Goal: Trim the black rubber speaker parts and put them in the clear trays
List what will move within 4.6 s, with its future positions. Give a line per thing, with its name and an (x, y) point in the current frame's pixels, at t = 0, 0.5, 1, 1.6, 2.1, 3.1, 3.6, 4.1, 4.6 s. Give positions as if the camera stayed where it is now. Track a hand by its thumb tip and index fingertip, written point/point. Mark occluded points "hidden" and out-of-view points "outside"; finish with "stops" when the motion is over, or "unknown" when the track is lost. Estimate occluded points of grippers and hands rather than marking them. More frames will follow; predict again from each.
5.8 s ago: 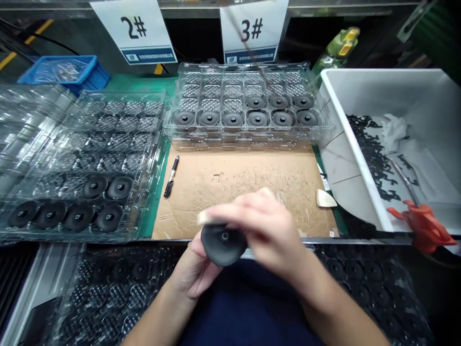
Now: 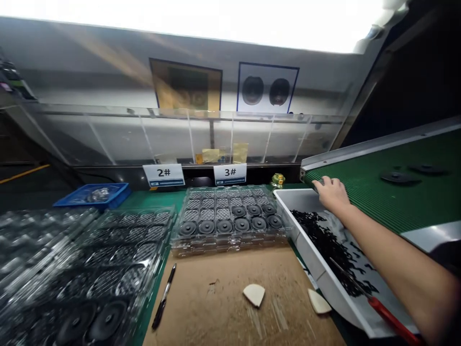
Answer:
black rubber speaker disc: hidden (286, 283) outside outside outside (215, 334) (225, 345) (233, 343) (235, 338)
white wedge sponge: (254, 294) (254, 294) (254, 294) (254, 294) (254, 294) (242, 322) (235, 334) (253, 311) (263, 312)
right hand: (313, 191)/(314, 183) (291, 295)/(274, 287) outside outside (252, 319)/(242, 307) (248, 320)/(240, 310) (250, 338)/(232, 327) (257, 315)/(248, 306) (268, 344)/(261, 327)

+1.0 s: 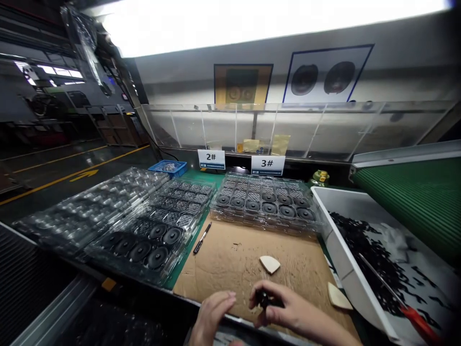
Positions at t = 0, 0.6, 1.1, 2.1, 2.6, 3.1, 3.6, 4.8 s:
black rubber speaker disc: (267, 299) (278, 323) (247, 279) (233, 260) (238, 268) (245, 269) (246, 268) (250, 272)
white wedge sponge: (269, 263) (269, 263) (269, 263) (254, 273) (247, 261) (263, 261) (272, 266) (272, 266)
left hand: (239, 340)/(233, 301) (277, 333)/(298, 331) (247, 294)/(246, 262) (227, 259)/(234, 252) (235, 266)/(238, 256) (238, 263)/(244, 257) (232, 257)/(254, 258) (237, 261)/(258, 265)
right hand: (265, 316)/(251, 302) (285, 298)/(262, 307) (262, 268)/(256, 263) (260, 274)/(254, 265) (256, 268)/(245, 256) (267, 265)/(260, 257) (270, 278)/(266, 264) (267, 291)/(266, 271)

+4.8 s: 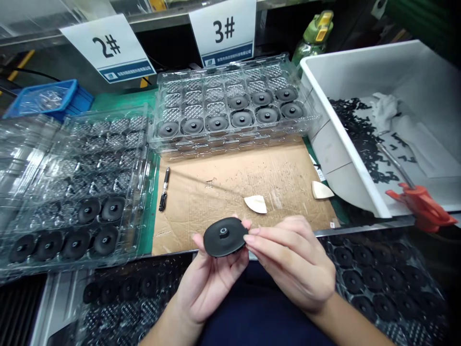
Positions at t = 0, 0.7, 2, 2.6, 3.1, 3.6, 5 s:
black rubber speaker disc: (225, 236) (229, 237) (221, 226) (219, 231) (245, 243) hidden (231, 251)
white wedge sponge: (256, 204) (256, 204) (208, 223) (207, 247) (266, 235) (234, 268) (213, 237)
left hand: (202, 229)/(236, 219) (208, 229)/(242, 222) (214, 223)/(220, 206) (224, 238)/(220, 213) (251, 252)/(240, 216) unknown
right hand: (255, 249)/(250, 238) (263, 242)/(261, 240) (222, 225)/(204, 213) (225, 243)/(204, 227) (276, 247)/(255, 235) (277, 251)/(250, 250) (257, 252)/(224, 250)

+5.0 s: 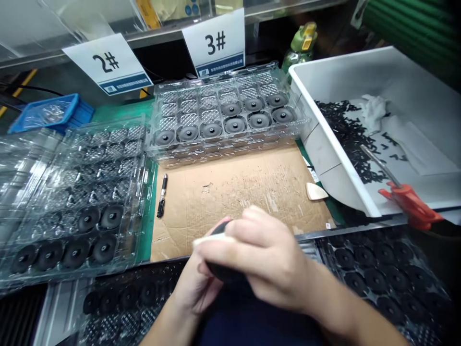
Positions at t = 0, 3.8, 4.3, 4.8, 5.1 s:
black rubber speaker disc: (225, 255) (211, 245) (203, 256) (209, 263) (209, 257)
white wedge sponge: (205, 241) (244, 223) (186, 232) (192, 249) (184, 237)
left hand: (219, 253)/(225, 219) (188, 264)/(209, 221) (198, 255)/(205, 224) (197, 260)/(214, 227) (191, 264)/(214, 227)
right hand: (244, 254)/(213, 253) (252, 225)/(242, 217) (203, 255)/(186, 231) (214, 261)/(184, 261) (216, 244)/(187, 243)

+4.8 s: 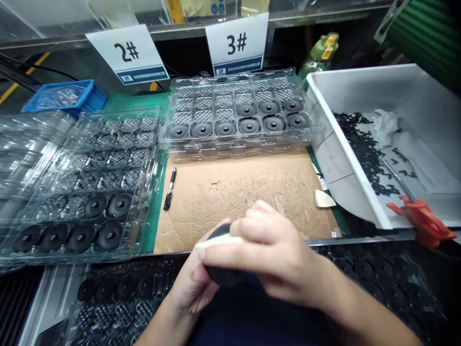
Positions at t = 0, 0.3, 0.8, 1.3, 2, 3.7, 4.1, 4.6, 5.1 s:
black rubber speaker disc: (225, 258) (224, 252) (210, 232) (210, 228) (217, 236) (231, 257) (233, 242) (244, 243) (236, 258)
white wedge sponge: (215, 241) (208, 230) (242, 212) (242, 212) (242, 212) (202, 236) (243, 212) (248, 206) (252, 207)
left hand: (215, 253)/(230, 223) (208, 257)/(228, 223) (187, 239)/(214, 212) (185, 232)/(215, 210) (199, 239)/(219, 216) (238, 251)/(244, 232) (211, 241)/(235, 218) (248, 264)/(216, 202) (249, 284)/(218, 206)
right hand: (236, 255)/(206, 253) (238, 239)/(209, 235) (247, 214)/(240, 207) (248, 213)/(241, 205) (248, 214)/(242, 206) (238, 243)/(208, 238) (250, 213)/(242, 204) (255, 210)/(249, 197) (251, 267)/(240, 255)

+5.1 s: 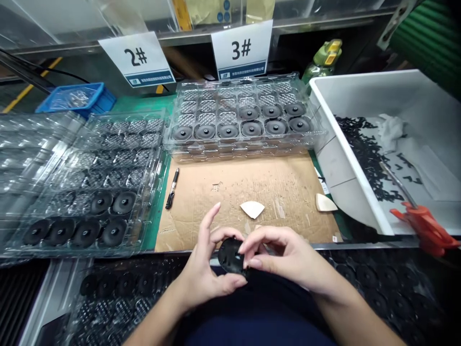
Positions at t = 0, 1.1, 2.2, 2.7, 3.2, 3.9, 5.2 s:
black rubber speaker disc: (233, 258) (243, 251) (65, 205) (75, 203) stops
black rubber speaker disc: hidden hidden hidden outside (429, 105) (302, 191) (257, 158)
left hand: (245, 283)/(217, 206) (251, 279)/(229, 208) (41, 197)/(36, 193) (134, 208)/(139, 194) (218, 204)/(221, 195) (215, 203)/(221, 196) (212, 204)/(220, 197)
right hand: (248, 267)/(238, 255) (263, 255)/(261, 246) (272, 213)/(268, 207) (280, 202)/(270, 201) (442, 62)/outside (292, 200)/(273, 185) (249, 163)/(243, 156)

